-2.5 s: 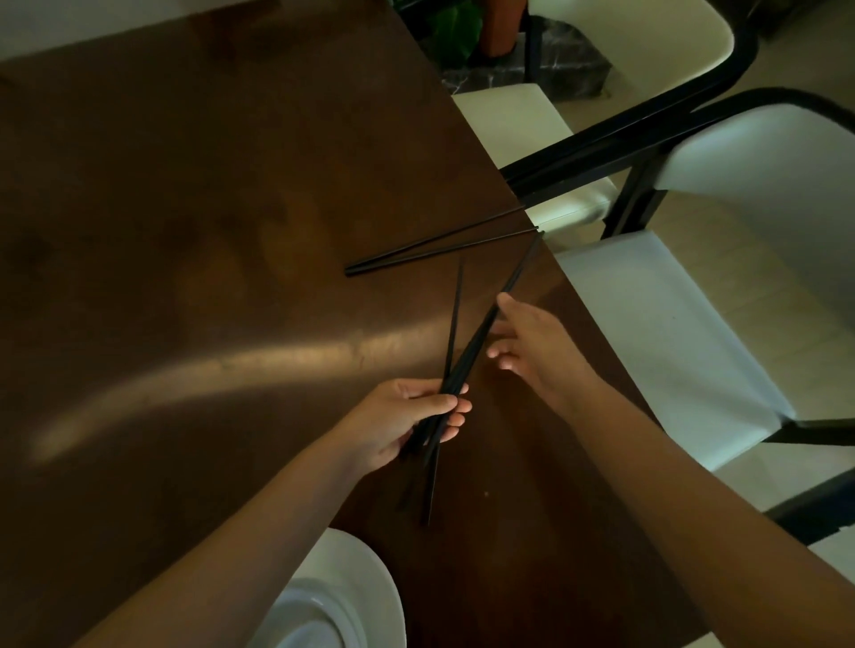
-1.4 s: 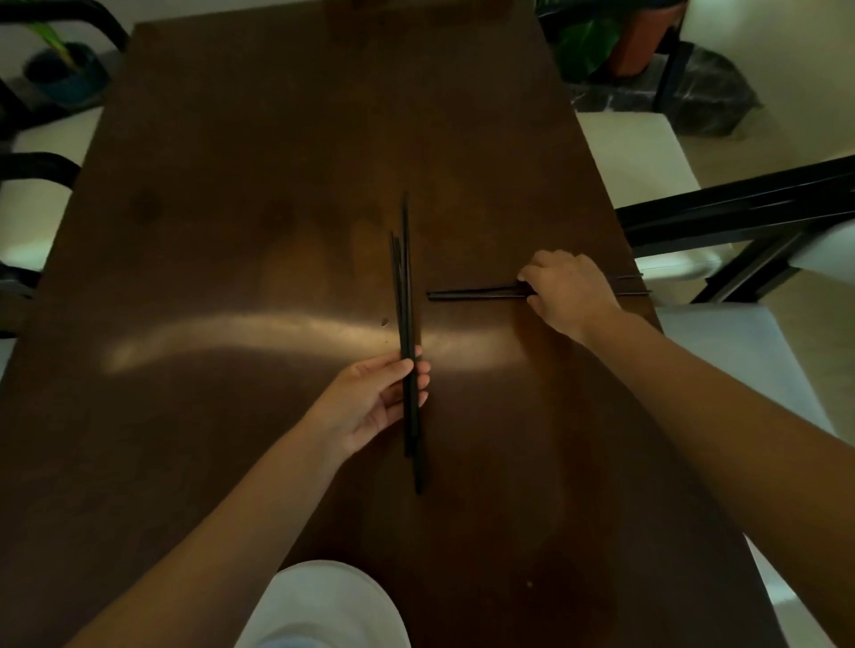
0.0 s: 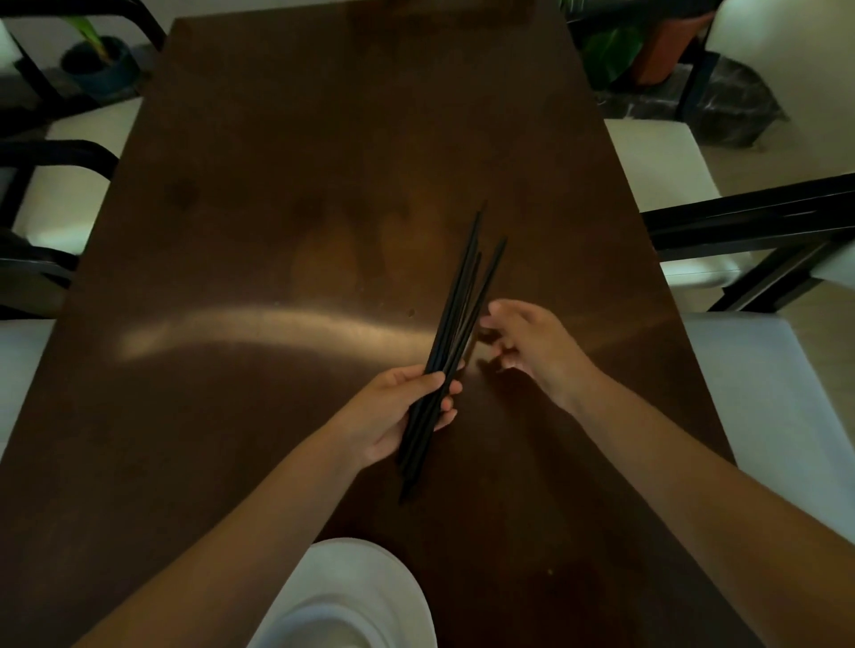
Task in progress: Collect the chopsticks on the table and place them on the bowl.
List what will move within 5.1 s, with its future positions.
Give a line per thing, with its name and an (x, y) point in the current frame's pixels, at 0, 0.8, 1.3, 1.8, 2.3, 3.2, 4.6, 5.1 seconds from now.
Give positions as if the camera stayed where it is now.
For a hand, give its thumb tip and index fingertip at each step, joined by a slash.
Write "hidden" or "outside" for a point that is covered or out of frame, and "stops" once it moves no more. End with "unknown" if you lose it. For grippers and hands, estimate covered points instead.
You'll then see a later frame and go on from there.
bundle of black chopsticks: (445, 354) (431, 266) (453, 262) (456, 279) (327, 372) (338, 582) (335, 564) (286, 576)
stack of small white bowls: (327, 632) (327, 632) (327, 632) (327, 632) (327, 632) (327, 632) (351, 645) (340, 622)
stack of white plates: (347, 604) (347, 604) (347, 604) (347, 604) (347, 604) (347, 604) (367, 615) (357, 597)
left hand: (444, 379)/(464, 368) (383, 333)/(435, 353) (363, 342)/(397, 331) (377, 362)/(415, 363) (206, 489)/(242, 468) (193, 629)/(232, 619) (275, 561)/(300, 552) (233, 627)/(257, 590)
right hand: (485, 307)/(479, 305) (428, 227)/(417, 231) (450, 221)/(444, 219) (475, 221)/(461, 239) (366, 301)/(375, 302) (414, 531)/(420, 540) outside outside/(422, 622)

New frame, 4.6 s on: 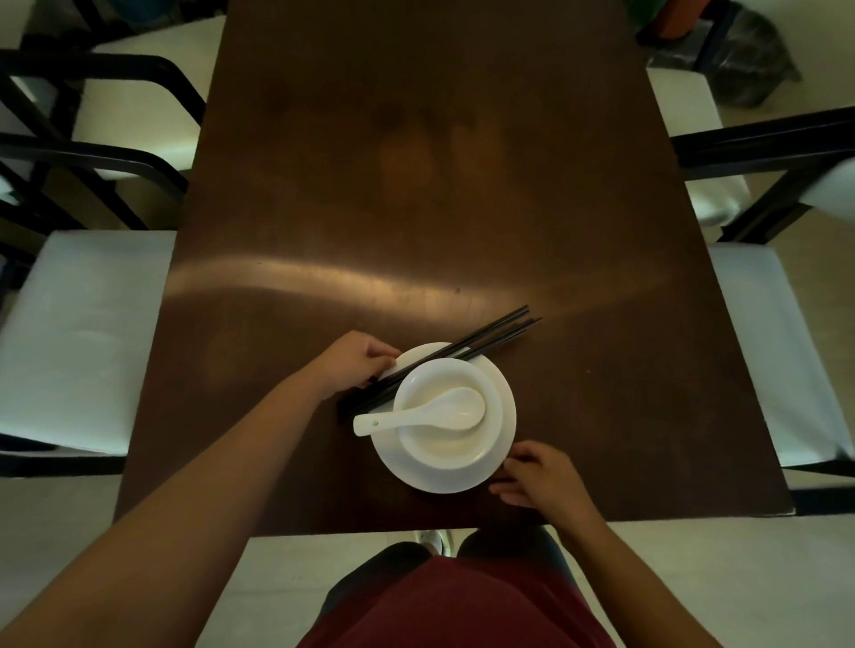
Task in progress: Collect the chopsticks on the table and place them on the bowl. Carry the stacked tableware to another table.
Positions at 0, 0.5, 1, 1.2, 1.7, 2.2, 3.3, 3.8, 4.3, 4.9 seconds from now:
bundle of black chopsticks: (437, 358) (402, 364) (398, 366) (405, 369) (497, 375) (853, 484) outside outside hidden hidden
white ceramic spoon: (426, 415) (422, 413) (429, 408) (438, 411) (551, 420) outside outside hidden hidden hidden
stack of small white bowls: (448, 413) (439, 399) (441, 389) (450, 390) (550, 392) outside outside hidden hidden hidden
stack of white plates: (444, 420) (435, 408) (437, 400) (444, 401) (531, 403) (838, 507) outside outside hidden hidden
left hand: (393, 356)/(407, 355) (366, 396)/(378, 378) (377, 374)/(386, 365) (384, 377)/(393, 367) (475, 372)/(486, 367) (816, 468)/(826, 463) outside outside unknown
right hand: (505, 455)/(498, 453) (504, 407)/(499, 397) (495, 415)/(495, 404) (506, 413)/(506, 401) (609, 431)/(605, 417) outside outside unknown

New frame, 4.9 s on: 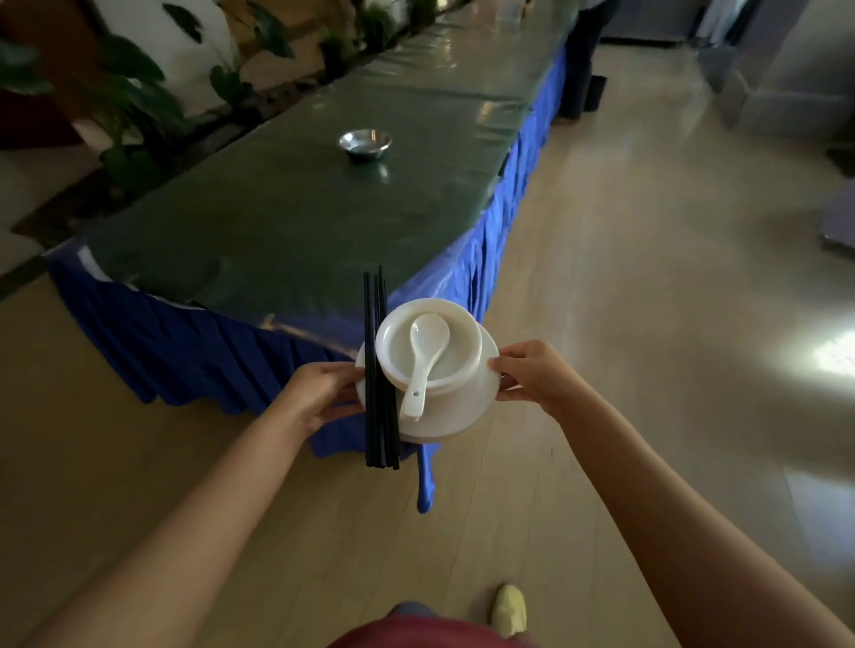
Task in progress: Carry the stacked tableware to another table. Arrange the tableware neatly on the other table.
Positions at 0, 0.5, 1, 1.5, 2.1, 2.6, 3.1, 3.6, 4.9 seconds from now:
bundle of black chopsticks: (378, 370) (419, 250) (400, 205) (386, 195) (385, 223) (383, 223) (383, 223) (381, 220) (300, 235)
white ceramic spoon: (422, 363) (448, 235) (422, 187) (403, 176) (402, 204) stops
stack of small white bowls: (429, 346) (443, 231) (416, 190) (396, 182) (395, 209) stops
stack of white plates: (427, 375) (443, 263) (418, 219) (399, 205) (398, 231) stops
left hand: (365, 369)/(372, 369) (402, 262)/(408, 258) (391, 215)/(395, 211) (385, 202)/(386, 199) (385, 230)/(383, 227) (385, 222)/(389, 229) (405, 233)/(401, 243) (424, 222)/(420, 226) (326, 265)/(315, 266)
right hand: (494, 367)/(486, 371) (490, 229)/(486, 235) (450, 187)/(449, 196) (416, 175)/(413, 176) (410, 199)/(407, 204) (405, 192)/(400, 199) (354, 194)/(336, 194) (347, 215)/(327, 215) (260, 220)/(258, 211)

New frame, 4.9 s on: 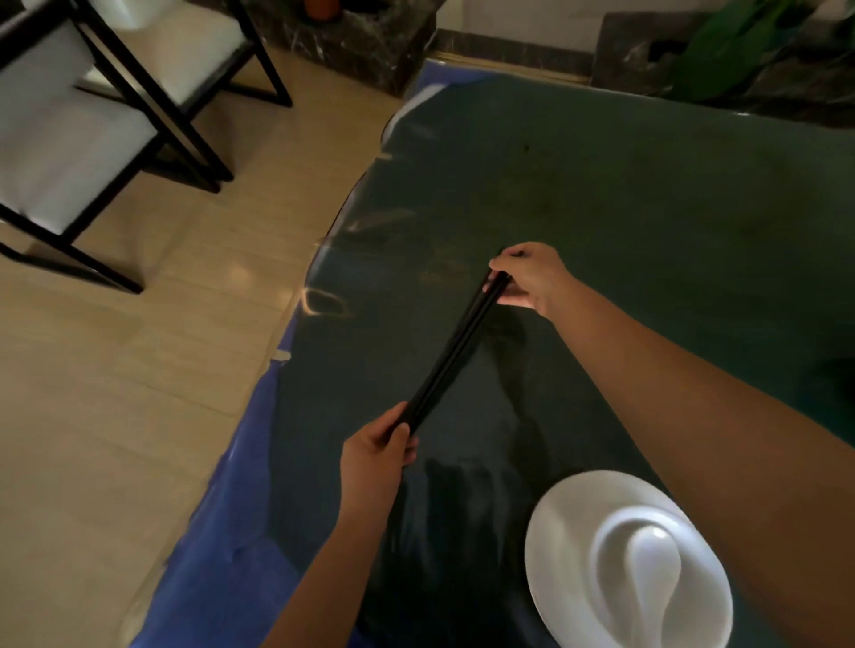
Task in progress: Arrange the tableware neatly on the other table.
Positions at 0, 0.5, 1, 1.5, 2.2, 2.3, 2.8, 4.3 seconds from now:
bundle of black chopsticks: (452, 354) (431, 312) stops
white ceramic spoon: (652, 588) (652, 588) (652, 588) (652, 588) (652, 588) (652, 588) (645, 605) (501, 314)
left hand: (399, 423)/(400, 398) (405, 388)/(397, 362) (421, 405)/(420, 366) (424, 409)/(425, 375) outside outside outside (484, 355)/(495, 354)
right hand: (487, 266)/(497, 257) (457, 234)/(459, 218) (446, 276)/(463, 254) (441, 286)/(448, 272) (686, 611)/(661, 562) (678, 617)/(651, 567) (675, 626)/(663, 609) (522, 287)/(515, 278)

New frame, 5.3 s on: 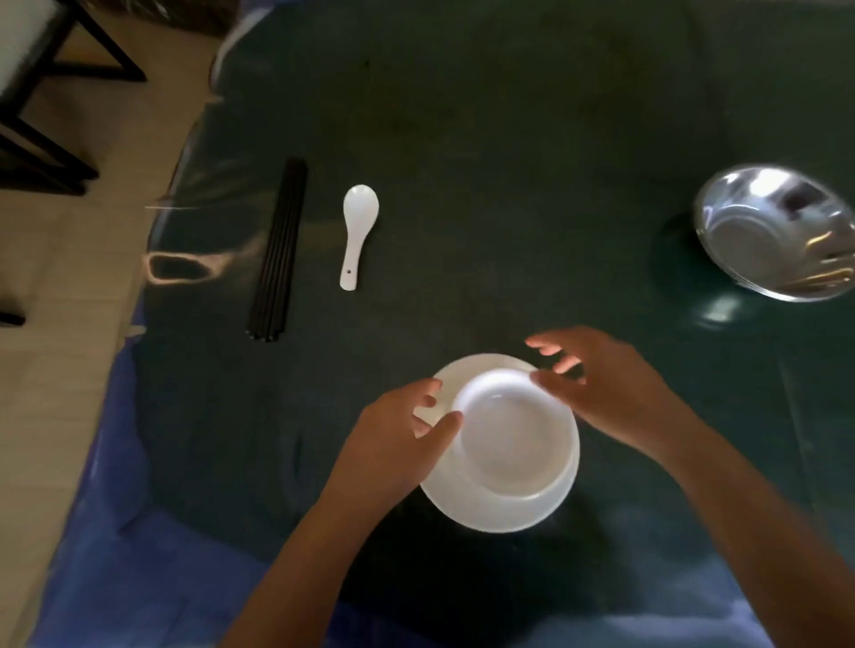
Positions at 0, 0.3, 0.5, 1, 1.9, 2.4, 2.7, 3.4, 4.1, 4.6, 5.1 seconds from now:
stack of small white bowls: (514, 433) (505, 428) (503, 424) (500, 341) (454, 229) stops
stack of white plates: (496, 444) (496, 444) (496, 444) (496, 444) (496, 444) (496, 444) (489, 438) (569, 337) (581, 268) (582, 268) (581, 236)
left hand: (455, 411)/(445, 372) (475, 489)/(488, 425) (464, 474)/(477, 434) (463, 393)/(469, 351) (419, 284)/(425, 226) (433, 468)/(422, 411) (434, 467)/(416, 408) (518, 357)/(503, 310) (544, 286)/(525, 245) (551, 330)/(570, 307) (552, 298)/(570, 275)
right hand: (534, 374)/(523, 338) (541, 465)/(530, 413) (542, 462)/(534, 433) (544, 376)/(533, 343) (495, 257)/(503, 218) (538, 468)/(541, 415) (542, 473)/(543, 431) (636, 366)/(635, 332) (639, 293)/(644, 265) (627, 320)/(622, 308) (625, 285)/(621, 272)

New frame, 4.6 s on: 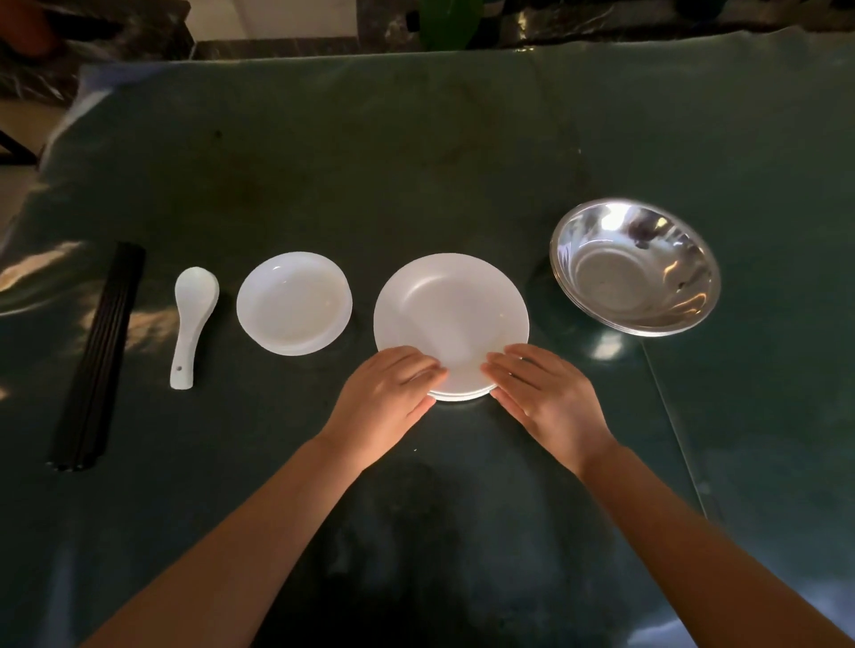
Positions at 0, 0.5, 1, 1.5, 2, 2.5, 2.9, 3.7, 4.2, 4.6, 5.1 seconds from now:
bundle of black chopsticks: (99, 355) (99, 355) (99, 355) (99, 355) (99, 355) (99, 355) (99, 355) (99, 355) (99, 355) (104, 334) (112, 323)
white ceramic spoon: (191, 322) (191, 322) (191, 322) (191, 322) (191, 322) (191, 322) (191, 322) (173, 315) (147, 286) (79, 274) (79, 274)
stack of small white bowls: (294, 303) (294, 303) (294, 303) (294, 303) (290, 286) (284, 256) (277, 265) (247, 261) stops
stack of white plates: (452, 326) (448, 292) (443, 284) (460, 279) stops
left hand: (424, 402)/(436, 375) (421, 365)/(433, 339) (412, 370)/(418, 323) (216, 305)/(226, 309) (234, 293)/(243, 293) (235, 265)/(244, 265) (213, 270)/(214, 261) (176, 398)/(190, 364) (169, 367)/(180, 320) (87, 466)/(126, 428) (91, 433)/(126, 412)
right hand: (499, 380)/(492, 369) (493, 341)/(487, 327) (482, 343)/(479, 318) (330, 294)/(345, 281) (342, 285)/(342, 273) (335, 263)/(335, 249) (327, 256)/(343, 242) (194, 265)/(185, 271) (196, 251)/(192, 245) (120, 353)/(70, 332) (114, 317)/(89, 310)

